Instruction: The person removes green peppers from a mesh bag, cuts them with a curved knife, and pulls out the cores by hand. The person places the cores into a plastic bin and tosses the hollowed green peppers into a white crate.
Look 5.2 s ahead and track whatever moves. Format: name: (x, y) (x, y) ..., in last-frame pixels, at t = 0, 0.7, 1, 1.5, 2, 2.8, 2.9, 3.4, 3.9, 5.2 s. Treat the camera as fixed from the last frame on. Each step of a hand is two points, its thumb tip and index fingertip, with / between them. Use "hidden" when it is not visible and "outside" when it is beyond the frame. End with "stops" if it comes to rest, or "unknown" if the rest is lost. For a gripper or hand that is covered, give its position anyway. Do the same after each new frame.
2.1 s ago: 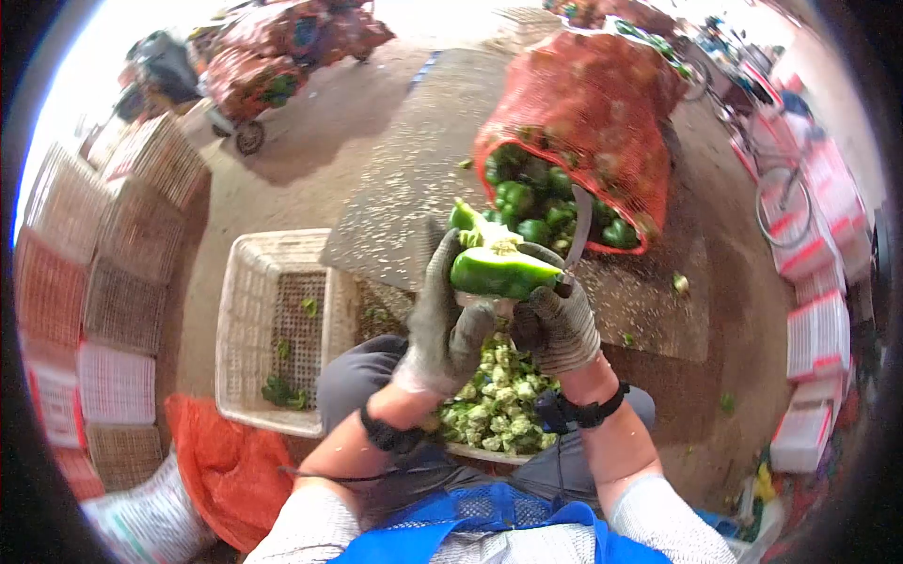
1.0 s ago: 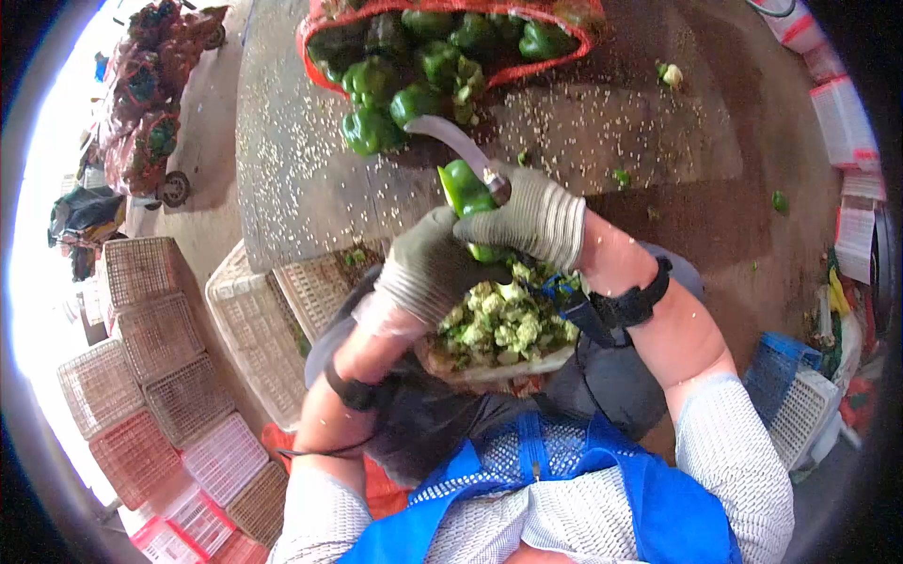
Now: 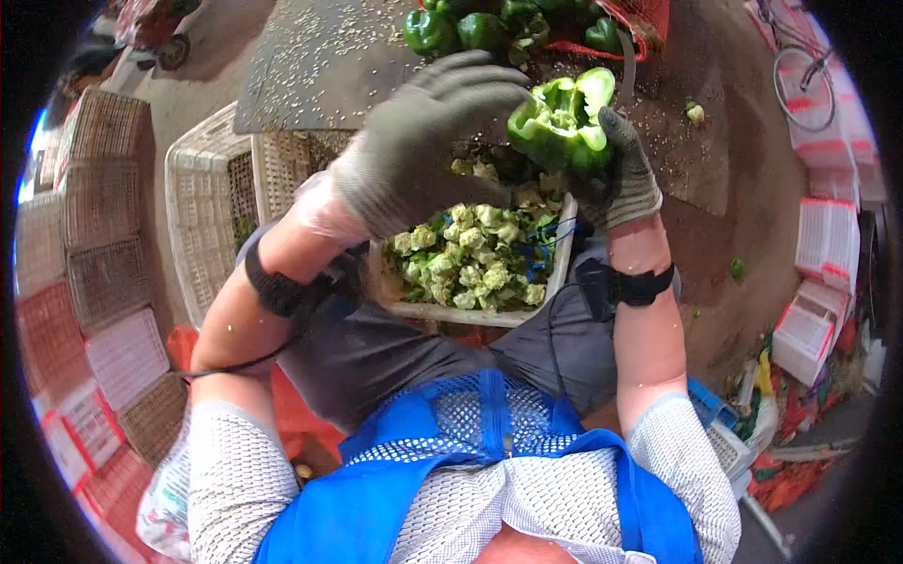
curved knife: (628, 73) (493, 200) (592, 193) (732, 195) (751, 176) (653, 89) (662, 92) (626, 183) (507, 143) (516, 28)
green pepper: hidden hidden hidden hidden hidden hidden hidden (464, 182) (446, 86) (453, 70)
left hand: (497, 189)/(527, 102) (209, 305)/(190, 291) unknown
right hand: (608, 112)/(563, 95) (585, 261)/(508, 233) unknown

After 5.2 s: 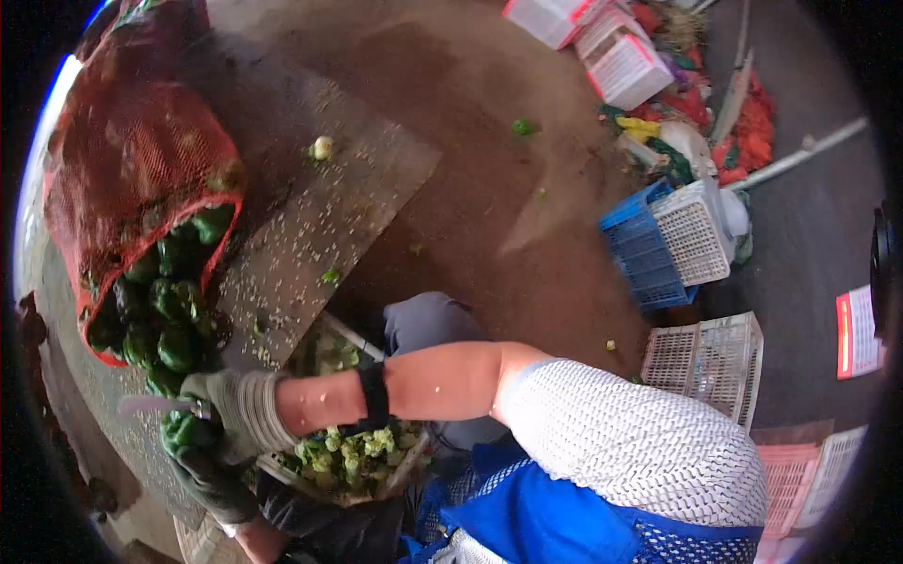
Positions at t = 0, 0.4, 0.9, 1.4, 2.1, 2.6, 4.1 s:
curved knife: (162, 405) (171, 332) (185, 334) (170, 341) (231, 341) (184, 340) (221, 306)
green pepper: (189, 430) (204, 393) (215, 413) (227, 409) (261, 394) (230, 397) hidden
green pepper half: hidden hidden (189, 424) outside hidden hidden hidden
pale pepper core: hidden (216, 408) (241, 422) (237, 421) (232, 445) (229, 461) hidden
left hand: (177, 441)/(176, 407) (163, 390)/(192, 362) (181, 431)/(185, 379) outside (288, 432)/(245, 402) (251, 490)/(233, 440) (128, 291)/(119, 297)
right hand: (223, 462)/(193, 408) (201, 395)/(195, 377) (221, 396)/(214, 388) (214, 394)/(205, 394) (248, 382)/(246, 378) (216, 388)/(212, 388) (231, 356)/(238, 354)

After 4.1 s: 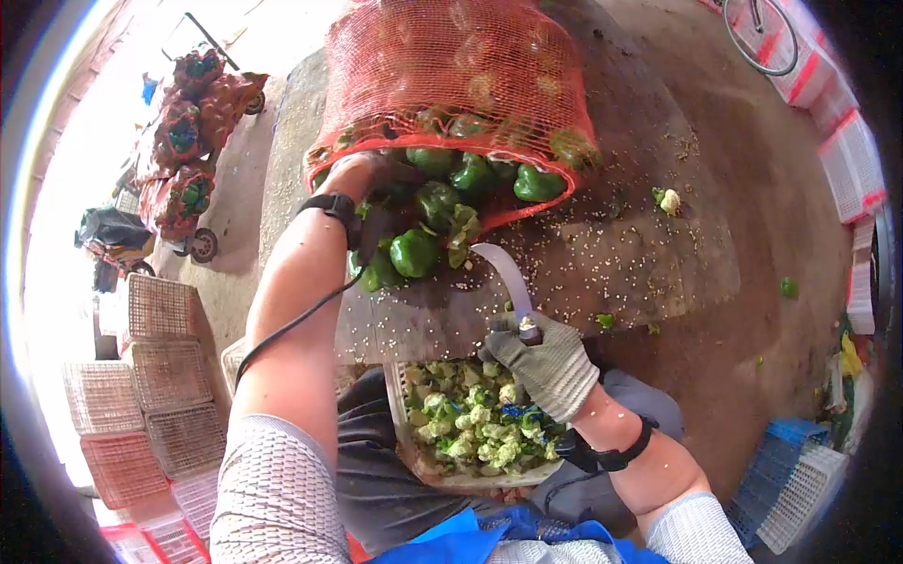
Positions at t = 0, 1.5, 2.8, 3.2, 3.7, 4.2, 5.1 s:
curved knife: (514, 286) (470, 304) (481, 320) (480, 329) (481, 349) (450, 318) (470, 322)
green pepper: hidden (402, 345) (455, 401) (460, 384) (471, 410) (438, 390) hidden
left hand: (396, 165)/(380, 161) (402, 347)/(398, 307) (263, 418)/(243, 399) (462, 429)/(450, 383) (445, 441)/(453, 403) (435, 439)/(415, 391) (321, 272)/(302, 210)
right hand: (491, 340)/(491, 335) (449, 367)/(459, 327) (474, 401)/(448, 367) (457, 376)/(444, 362) (454, 404)/(452, 387) (436, 376)/(425, 349) (448, 375)/(450, 360)

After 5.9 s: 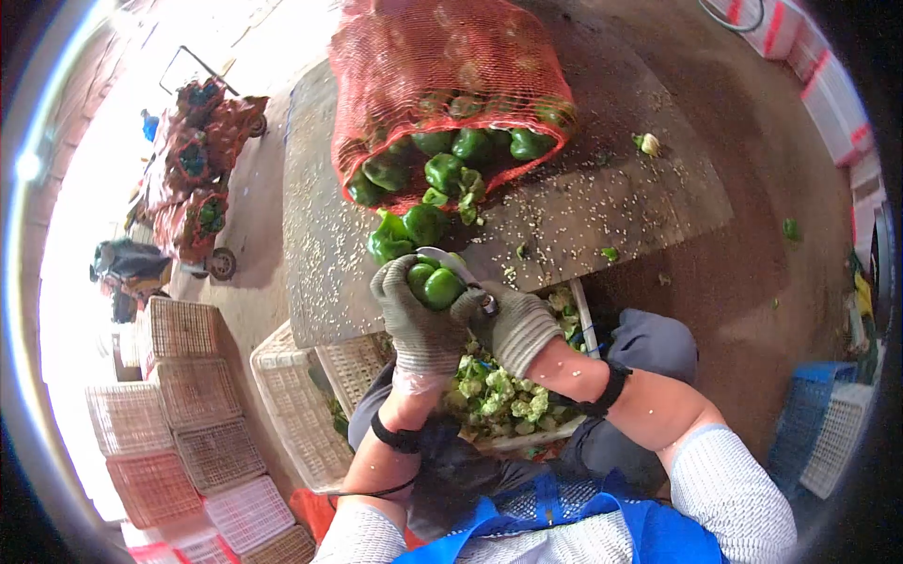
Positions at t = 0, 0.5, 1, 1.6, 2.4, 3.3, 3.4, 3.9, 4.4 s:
curved knife: (460, 271) (447, 270) (431, 293) (476, 247) (469, 235) (475, 227) (474, 232) (484, 216) (447, 305)
small green pepper: (435, 283) (417, 285) (363, 255) (443, 274) (454, 278) (475, 291) (479, 292) (485, 281) (316, 402)
small green pepper half: hidden hidden hidden hidden (433, 270) (364, 279) stops
left hand: (474, 289)/(411, 258) (463, 292)/(396, 259) (383, 249)/(358, 241) (430, 270)/(421, 241) (400, 239)/(448, 237) (470, 348)/(457, 303) (474, 335)/(468, 305) (442, 363)/(441, 317) (333, 439)/(315, 427)
right hand: (468, 303)/(467, 291) (451, 301)/(447, 294) (445, 311)/(444, 300) (461, 306)/(475, 280) (454, 300)/(458, 275) (467, 286)/(459, 266) (464, 293)/(457, 273) (479, 269)/(462, 260) (449, 359)/(435, 337)

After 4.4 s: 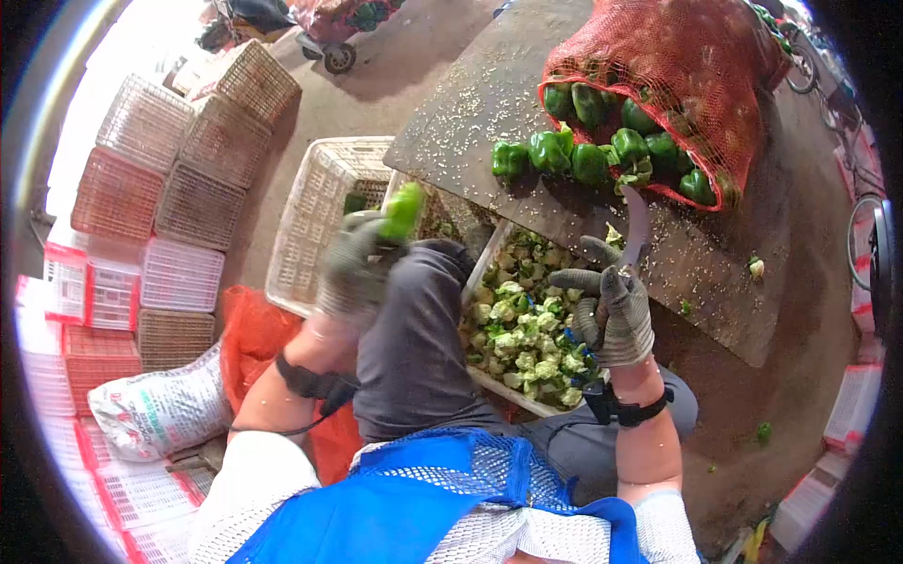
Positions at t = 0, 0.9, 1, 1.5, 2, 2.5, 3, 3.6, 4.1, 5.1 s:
curved knife: (635, 228) (640, 222) (650, 215) (674, 205) (637, 222) (648, 210) (675, 235) (655, 230) (665, 221) (604, 202)
small green pepper half: (509, 158) (553, 180) (600, 218) (627, 252) (605, 276) (607, 260) (372, 215) hidden hidden hidden
broken green pepper: (552, 151) (552, 151) (552, 151) (552, 151) (552, 151) (552, 151) (552, 151) (564, 168) (597, 233) (548, 221)
left hand: (406, 254)/(396, 230) (560, 200)/(550, 163) (597, 244)/(604, 200) (596, 268)/(617, 245) (592, 284)/(596, 283) (601, 305)/(615, 227) (389, 225)/(348, 159) (578, 180)/(565, 150) (604, 163)/(623, 205) (551, 182)/(550, 174)
right hand: (613, 266)/(587, 243) (613, 251)/(615, 234) (615, 248)/(623, 224) (650, 242)/(630, 219) (610, 260)/(597, 247) (623, 252)/(603, 235) (645, 261)/(626, 248) (634, 260)/(636, 250) (628, 249)/(633, 233) (561, 250)/(564, 237)

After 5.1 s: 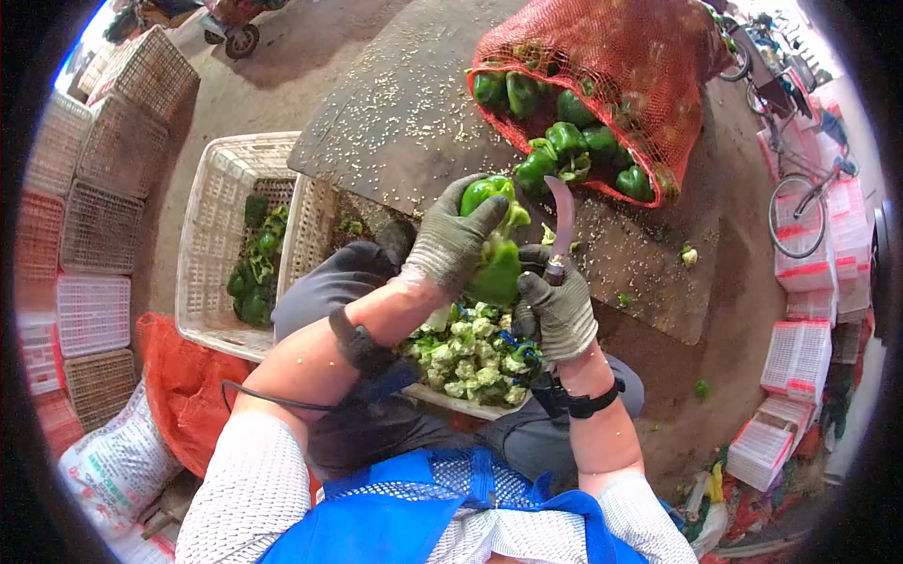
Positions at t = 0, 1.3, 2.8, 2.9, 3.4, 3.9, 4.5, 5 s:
curved knife: (563, 221) (463, 165) (605, 219) (614, 221) (610, 212) (582, 205) (573, 206) (577, 217)
broken green pepper: (492, 237) (307, 211) (574, 236) (583, 237) (558, 230) (544, 216) (543, 231) (549, 249)
left hand: (502, 199)/(496, 185) (318, 215)/(315, 202) (582, 266)/(589, 244) (589, 252)/(587, 245) (534, 146)/(546, 168) (550, 260)/(542, 238) (546, 268)/(544, 257) (537, 283)/(545, 270)
right hand: (517, 277)/(516, 260) (408, 230)/(415, 214) (577, 244)/(567, 253) (585, 240)/(575, 248) (575, 233)/(567, 236) (549, 222)/(543, 234) (551, 237)/(554, 242) (553, 250)/(551, 254)

